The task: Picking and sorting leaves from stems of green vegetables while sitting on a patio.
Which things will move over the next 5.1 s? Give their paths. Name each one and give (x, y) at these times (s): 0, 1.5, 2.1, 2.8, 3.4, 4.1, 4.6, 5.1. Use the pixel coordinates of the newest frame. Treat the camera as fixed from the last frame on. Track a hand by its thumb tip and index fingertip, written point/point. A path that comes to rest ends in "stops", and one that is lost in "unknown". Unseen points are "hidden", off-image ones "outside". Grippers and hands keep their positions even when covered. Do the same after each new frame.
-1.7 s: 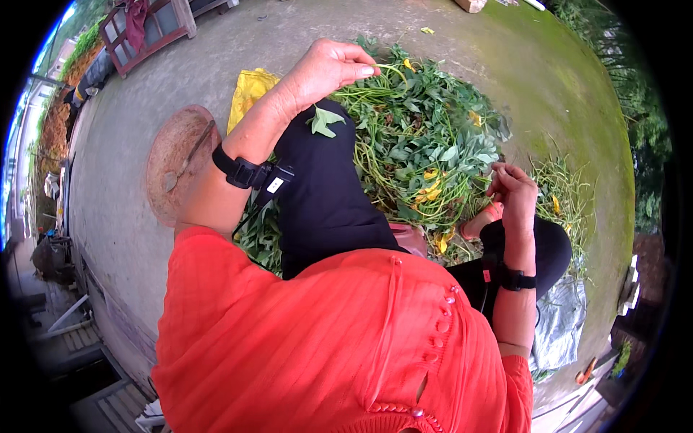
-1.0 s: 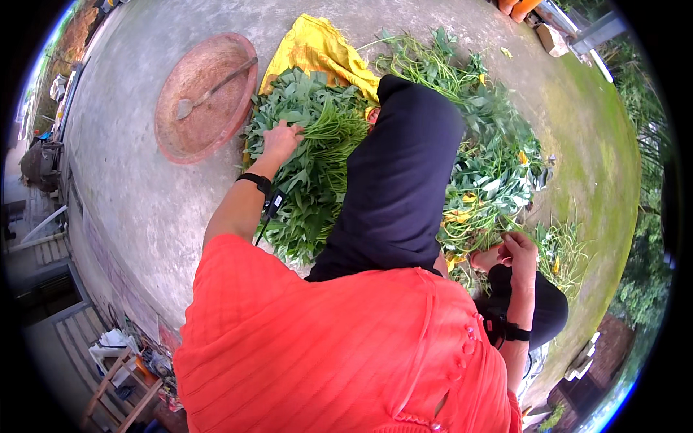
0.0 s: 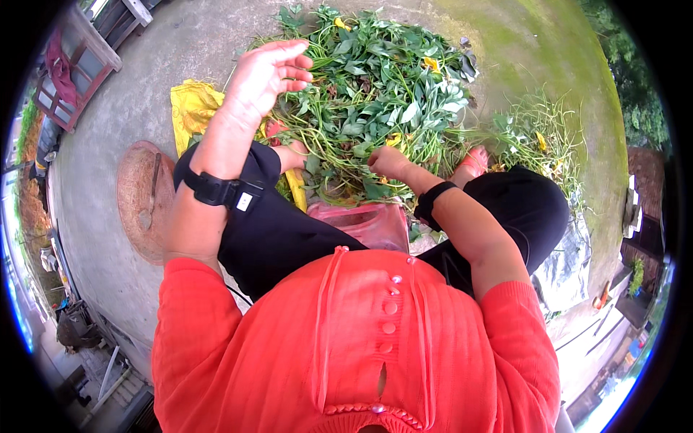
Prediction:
long green leafy vine: hidden (479, 68) (562, 90) (419, 119) (457, 109) (434, 124) (416, 139) (427, 115)
left hand: (295, 49)/(302, 50) (360, 69)/(363, 40) (351, 75)/(348, 46) (400, 81)/(410, 85) (390, 84)/(388, 84) (401, 85)/(404, 90) (378, 65)/(377, 70) (396, 83)/(408, 96)
right hand: (375, 166)/(370, 165) (510, 53)/(523, 42) (606, 61)/(605, 39) (421, 155)/(423, 150) (481, 133)/(469, 148) (455, 155)/(452, 173) (427, 158)/(417, 183) (442, 140)/(433, 156)

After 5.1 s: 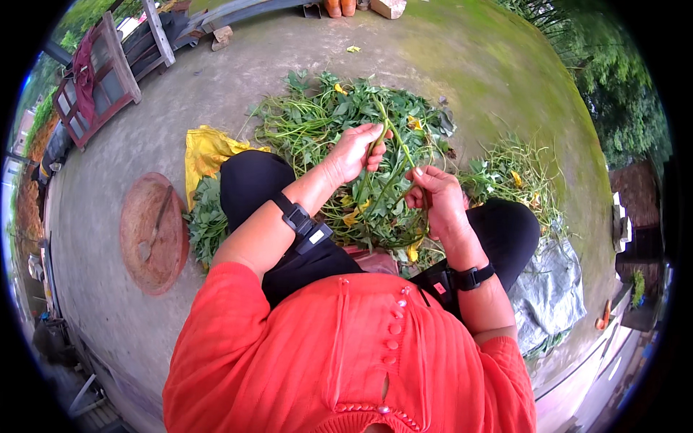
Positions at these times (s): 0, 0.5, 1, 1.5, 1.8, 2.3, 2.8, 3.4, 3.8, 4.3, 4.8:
long green leafy vine: (405, 152) (406, 156) (389, 149) (398, 167) (407, 170) (394, 170) (408, 166) (415, 172) (412, 167) (400, 188) (428, 174)
bundle of green leaf stalks: (370, 152) (382, 178) (358, 136) (371, 142) (384, 162) (375, 161) (377, 166) (344, 146) (360, 150) (381, 160) (350, 141)
left hand: (381, 130)/(390, 140) (393, 148)/(399, 154) (364, 140)/(366, 145) (374, 145)/(371, 149) (394, 174)/(391, 174) (389, 161)/(389, 165) (395, 166)/(396, 172) (348, 119)/(357, 126) (367, 127)/(377, 131) (391, 138)/(399, 141) (362, 117)/(368, 120)
right hand: (417, 167)/(411, 181) (414, 165)/(409, 173) (403, 174)/(400, 178) (398, 186)/(401, 191) (406, 176)/(411, 183) (389, 194)/(394, 195) (401, 180)/(402, 184) (413, 174)/(411, 166) (406, 178)/(407, 178) (397, 175)/(398, 178) (426, 170)/(423, 173)

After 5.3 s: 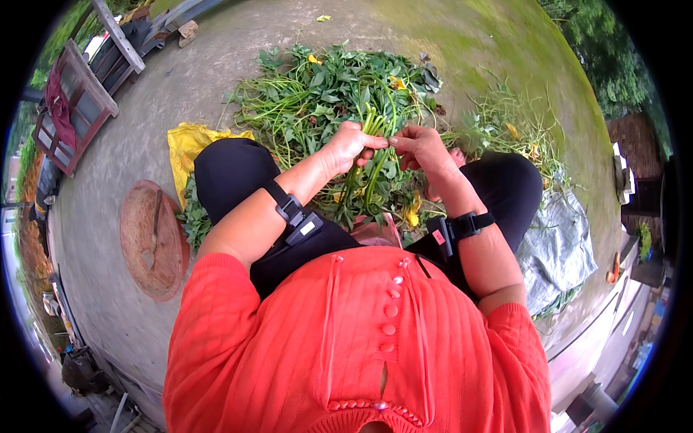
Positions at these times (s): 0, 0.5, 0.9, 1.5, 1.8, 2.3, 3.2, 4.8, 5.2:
long green leafy vine: (391, 135) (391, 140) (415, 104) (427, 106) hidden hidden hidden hidden hidden
bundle of green leaf stalks: (368, 132) (336, 112) (364, 151) (380, 160) (301, 105) (328, 114) (271, 153) (304, 101) (327, 94)
green vine with brown withered leaves: hidden hidden hidden hidden hidden hidden hidden (435, 104) (437, 138)
left hand: (385, 143)/(383, 141) (357, 119)/(355, 124) (380, 155)/(380, 163) (387, 168)/(382, 169) (302, 71)/(319, 76) (323, 73)/(342, 80) (293, 152)/(292, 157) (327, 101)/(328, 102) (348, 90)/(349, 91)
right hand: (396, 136)/(398, 140) (386, 153)/(394, 157) (397, 145)/(402, 141) (416, 124)/(420, 126) (551, 106)/(552, 104) (333, 137)/(328, 146) (371, 155)/(372, 159) (455, 94)/(457, 107) (453, 100)/(456, 117)

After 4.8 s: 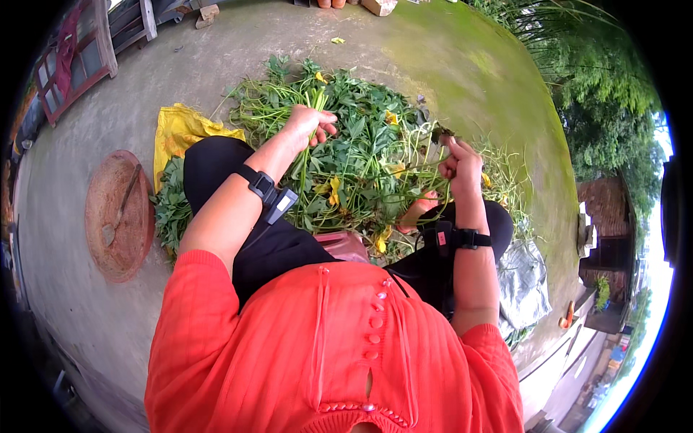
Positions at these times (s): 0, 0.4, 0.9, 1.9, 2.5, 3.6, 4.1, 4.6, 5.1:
bundle of green leaf stalks: (314, 114) (335, 113) (320, 95) (360, 129) (321, 113) (378, 132) (364, 123) (371, 123) (369, 127)
green vine with brown withered leaves: (433, 146) (432, 175) (424, 157) (420, 166) (438, 174) (395, 168) (416, 175) (394, 179) (410, 170)
left hand: (336, 119)/(336, 121) (357, 114)/(356, 116) (335, 97)/(333, 103) (375, 132)/(371, 135) (337, 94)/(339, 106) (394, 110)/(401, 129) (376, 102)/(377, 122) (386, 105)/(384, 125) (385, 114)/(379, 133)
right hand: (453, 141)/(452, 152) (453, 146)/(453, 160) (436, 168)/(437, 176) (432, 160)/(426, 161) (449, 166)/(444, 168) (396, 170)/(393, 168) (414, 181)/(412, 176) (392, 187)/(388, 177) (416, 169)/(410, 168)

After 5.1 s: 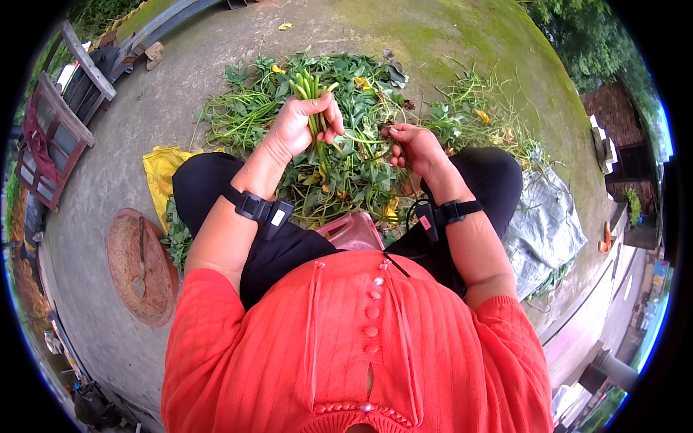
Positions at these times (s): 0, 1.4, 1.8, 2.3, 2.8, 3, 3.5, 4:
bundle of green leaf stalks: (314, 111) (328, 128) (351, 135) (358, 139) (339, 138) (338, 139) (320, 128) (319, 108)
green vine with brown withered leaves: (387, 134) (415, 123) (384, 125) (381, 127) (369, 160) (371, 155) (399, 134) (375, 153)
left hand: (325, 91)/(328, 114) (339, 137)/(336, 141) (366, 148)/(362, 148) (378, 142)/(378, 143) (356, 127)/(362, 130) (356, 126)/(361, 132) (338, 115)/(344, 119) (328, 113)/(323, 115)
right hand: (392, 131)/(386, 132) (422, 121)/(414, 114) (386, 124)/(386, 128) (391, 127)/(391, 117) (366, 167)/(368, 167) (369, 161)/(369, 160) (407, 135)/(402, 130) (380, 150)/(379, 159)

